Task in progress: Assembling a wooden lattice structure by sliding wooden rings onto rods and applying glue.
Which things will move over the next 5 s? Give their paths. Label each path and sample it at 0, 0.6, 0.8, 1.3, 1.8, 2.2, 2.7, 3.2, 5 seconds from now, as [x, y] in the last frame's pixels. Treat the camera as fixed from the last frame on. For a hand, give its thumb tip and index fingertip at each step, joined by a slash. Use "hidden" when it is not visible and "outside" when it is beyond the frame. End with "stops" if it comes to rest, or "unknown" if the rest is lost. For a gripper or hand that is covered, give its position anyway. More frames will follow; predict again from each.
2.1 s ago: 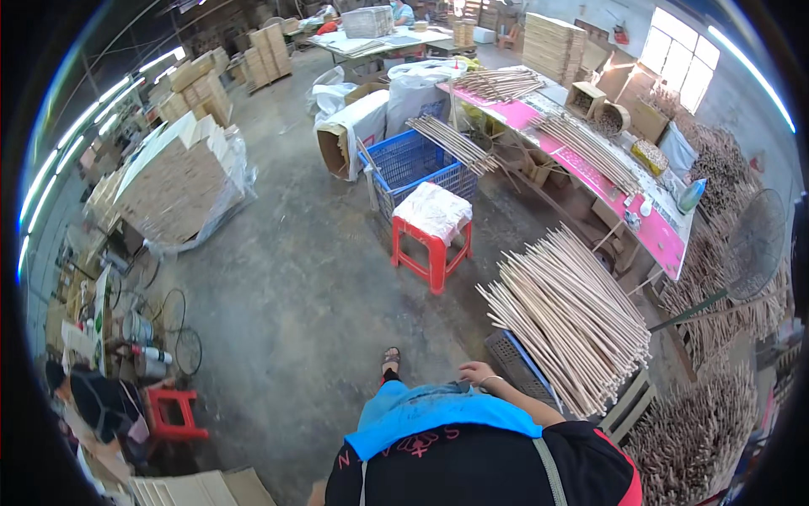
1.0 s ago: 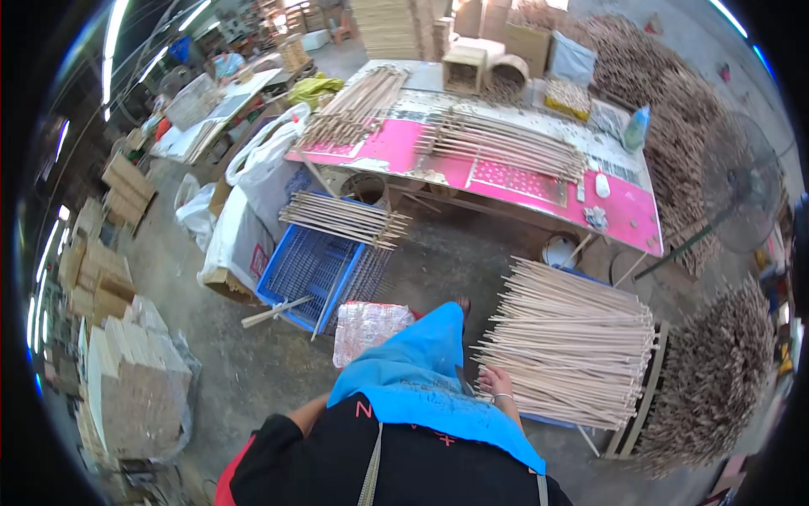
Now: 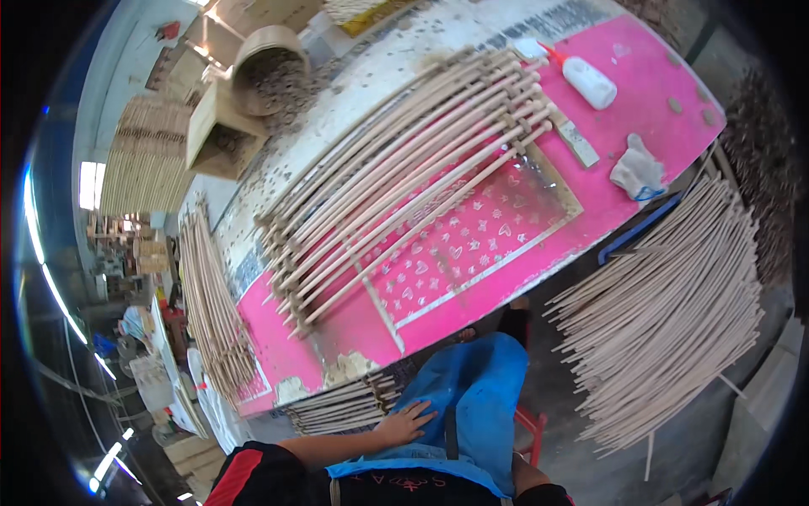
red plastic stool with padded seat: [528, 434] [539, 409] [539, 401] hidden hidden hidden hidden hidden hidden
bunch of wooden rods with rings: [423, 213] [423, 213] [423, 213] [423, 213] [423, 213] [423, 213] [423, 213] [423, 213] [405, 232]
left hand: [423, 435]/[435, 414] [427, 393]/[440, 376] [435, 356]/[453, 341] [450, 356]/[462, 342] [463, 333]/[467, 321] [445, 354]/[442, 341] [402, 312]/[401, 294] [381, 268]/[360, 225] [383, 283]/[370, 235]
right hand: [514, 421]/[517, 421] [510, 400]/[510, 400] [520, 389]/[521, 389] [545, 367]/[546, 365] [531, 283]/[530, 279] [554, 288]/[549, 276] [494, 258]/[484, 250] [479, 273]/[468, 264] [478, 277]/[466, 265]

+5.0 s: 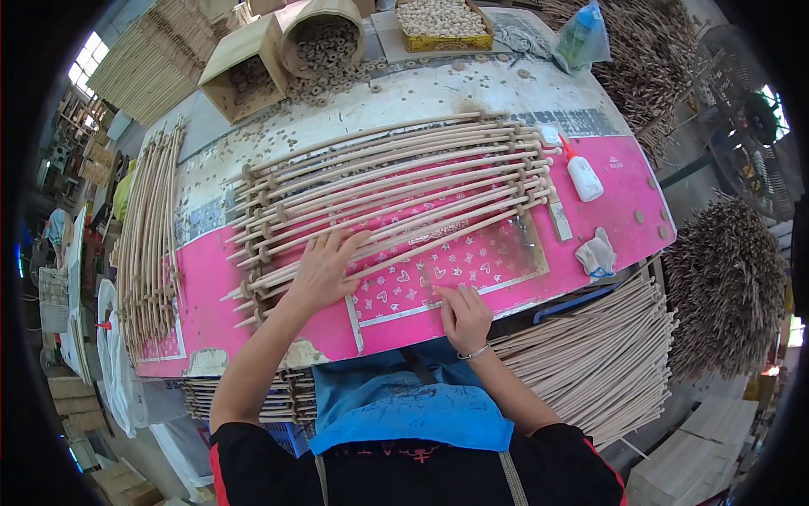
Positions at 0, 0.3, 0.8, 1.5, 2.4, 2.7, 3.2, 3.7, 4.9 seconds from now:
bunch of wooden rods with rings: [394, 240] [398, 247] [395, 248] [350, 272] [267, 462] [267, 433] [265, 415] [252, 435] [252, 435]
left hand: [354, 281]/[364, 231] [355, 282]/[356, 251] [356, 280]/[355, 253] [323, 297]/[325, 271] [274, 460]/[272, 463] [266, 426]/[267, 432] [270, 410]/[265, 423] [225, 409]/[211, 413] [360, 229]/[362, 200]
right hand: [448, 300]/[442, 287] [448, 301]/[443, 287] [448, 299]/[442, 287] [453, 294]/[448, 282] [467, 265]/[464, 258] [487, 255]/[486, 242] [470, 262]/[472, 244] [456, 274]/[456, 261] [440, 299]/[437, 291]

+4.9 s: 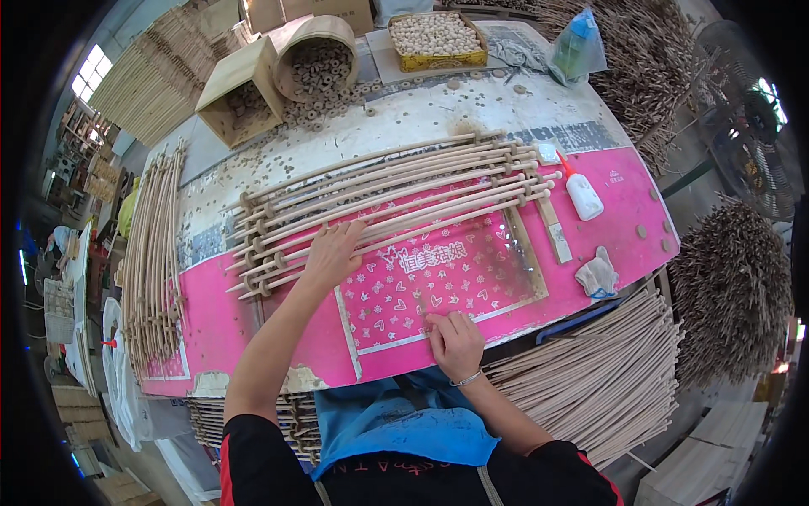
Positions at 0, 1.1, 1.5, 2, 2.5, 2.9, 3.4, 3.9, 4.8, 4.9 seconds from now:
bunch of wooden rods with rings: [392, 226] [280, 498] [284, 469] [267, 463] [257, 448] [253, 423] [256, 424] [256, 424] hidden hidden
left hand: [357, 256]/[359, 227] [278, 494]/[270, 500] [279, 467]/[274, 475] [269, 461]/[260, 469] [251, 443]/[246, 449] [252, 417]/[248, 426] [251, 427]/[243, 433] [267, 448]/[258, 457] [217, 370]/[209, 363] [270, 315]/[256, 293]
right hand: [437, 326]/[434, 318] [471, 285]/[467, 277] [480, 277]/[479, 268] [483, 274]/[484, 265] [488, 272]/[489, 264] [494, 271]/[494, 263] [487, 277]/[489, 269] [489, 276]/[490, 266] [453, 312]/[449, 308] [449, 315]/[446, 311]

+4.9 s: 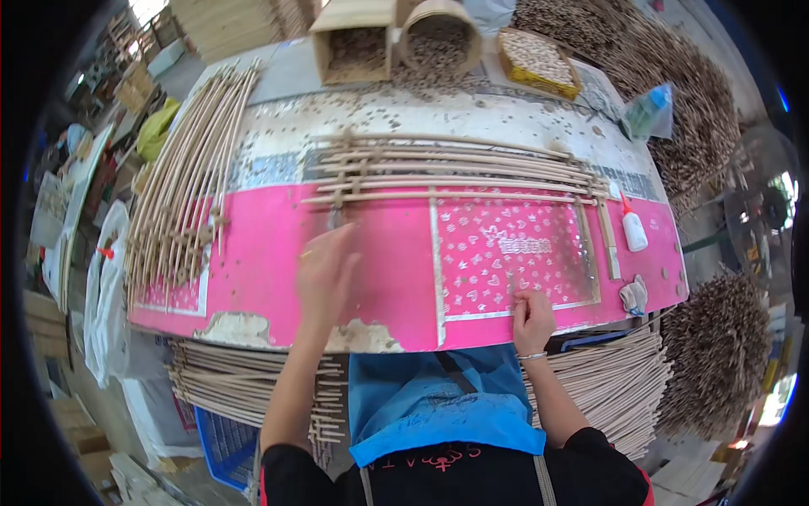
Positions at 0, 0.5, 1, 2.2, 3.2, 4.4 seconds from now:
bunch of wooden rods with rings: [455, 186] [479, 187] [474, 201] [245, 466] [255, 430] hidden
bunch of wooden rods with rings: [455, 154] [455, 154] [455, 154] [455, 154] [455, 154] [481, 162]
left hand: [352, 260]/[347, 231] [418, 202]/[427, 178] [421, 206]/[445, 183] [275, 474]/[257, 473] [265, 424]/[253, 436] [430, 180]/[446, 137]
right hand: [523, 301]/[522, 297] [513, 304]/[514, 300] [514, 302]/[515, 298] [535, 278]/[534, 270] [532, 291]/[532, 287] [511, 312]/[513, 306]

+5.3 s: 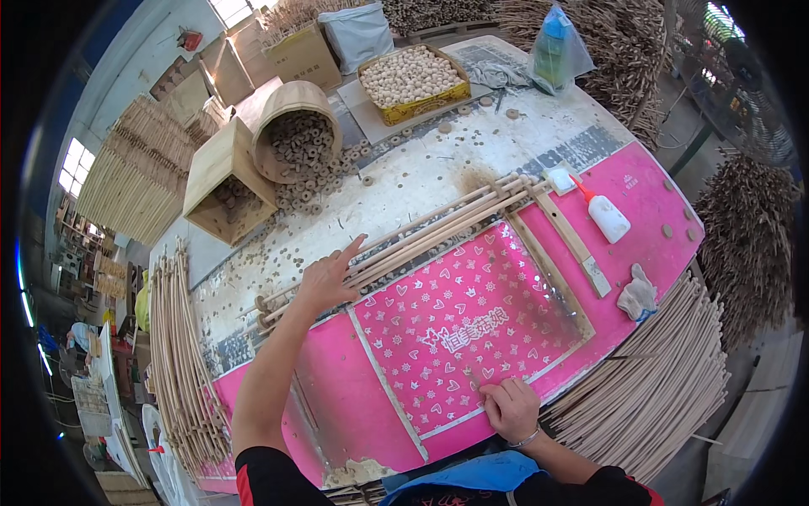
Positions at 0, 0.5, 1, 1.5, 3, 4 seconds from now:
bunch of wooden rods with rings: [398, 247] [398, 245] [382, 251] [233, 440] outside hidden
white work glove with blue cuff: [637, 295] [637, 295] [637, 295] [637, 295] [637, 295] [579, 304]
left hand: [353, 292]/[363, 237] [348, 286]/[362, 242] [342, 285]/[354, 244] [255, 485]/[219, 450] outside outside
right hand: [489, 396]/[488, 391] [489, 396]/[488, 392] [491, 394]/[489, 390] [496, 374]/[493, 368] [523, 346]/[518, 342] [588, 322]/[592, 303]

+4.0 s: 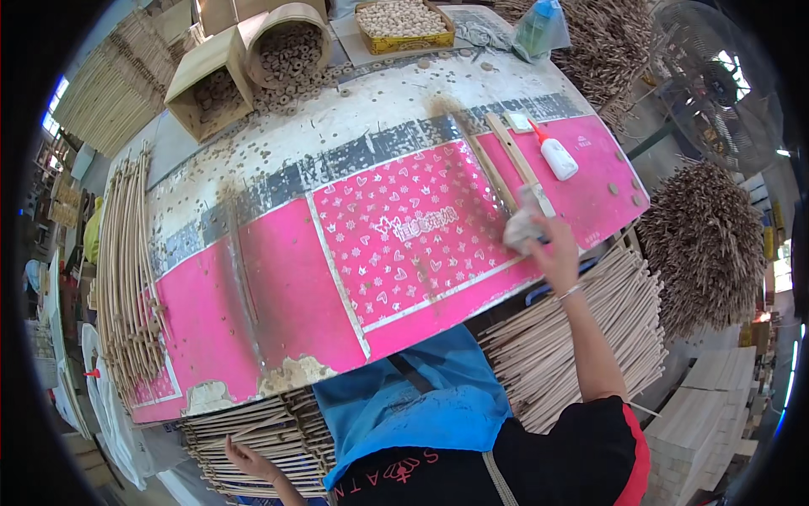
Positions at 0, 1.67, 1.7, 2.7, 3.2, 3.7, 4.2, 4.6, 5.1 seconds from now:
white work glove with blue cuff: [525, 225] [237, 291] [237, 271] [573, 239] stops
bundle of plain wooden rods: hidden hidden hidden [590, 354] [585, 353] [586, 350] [585, 348] [589, 350] [646, 344]
left hand: [234, 444]/[226, 438] [333, 347]/[328, 331] [331, 346]/[327, 332] [302, 332]/[301, 319] [299, 333]/[294, 320] [297, 332]/[290, 316] [333, 315]/[319, 302] [335, 318]/[317, 304] [320, 305]/[311, 282]
right hand: [533, 242]/[538, 223] [247, 288]/[239, 284] [239, 274]/[233, 268] [578, 348]/[604, 359] [559, 349]/[583, 365] [558, 350]/[576, 363] [564, 347]/[574, 357] [569, 357]/[578, 363] [605, 370]/[620, 368]

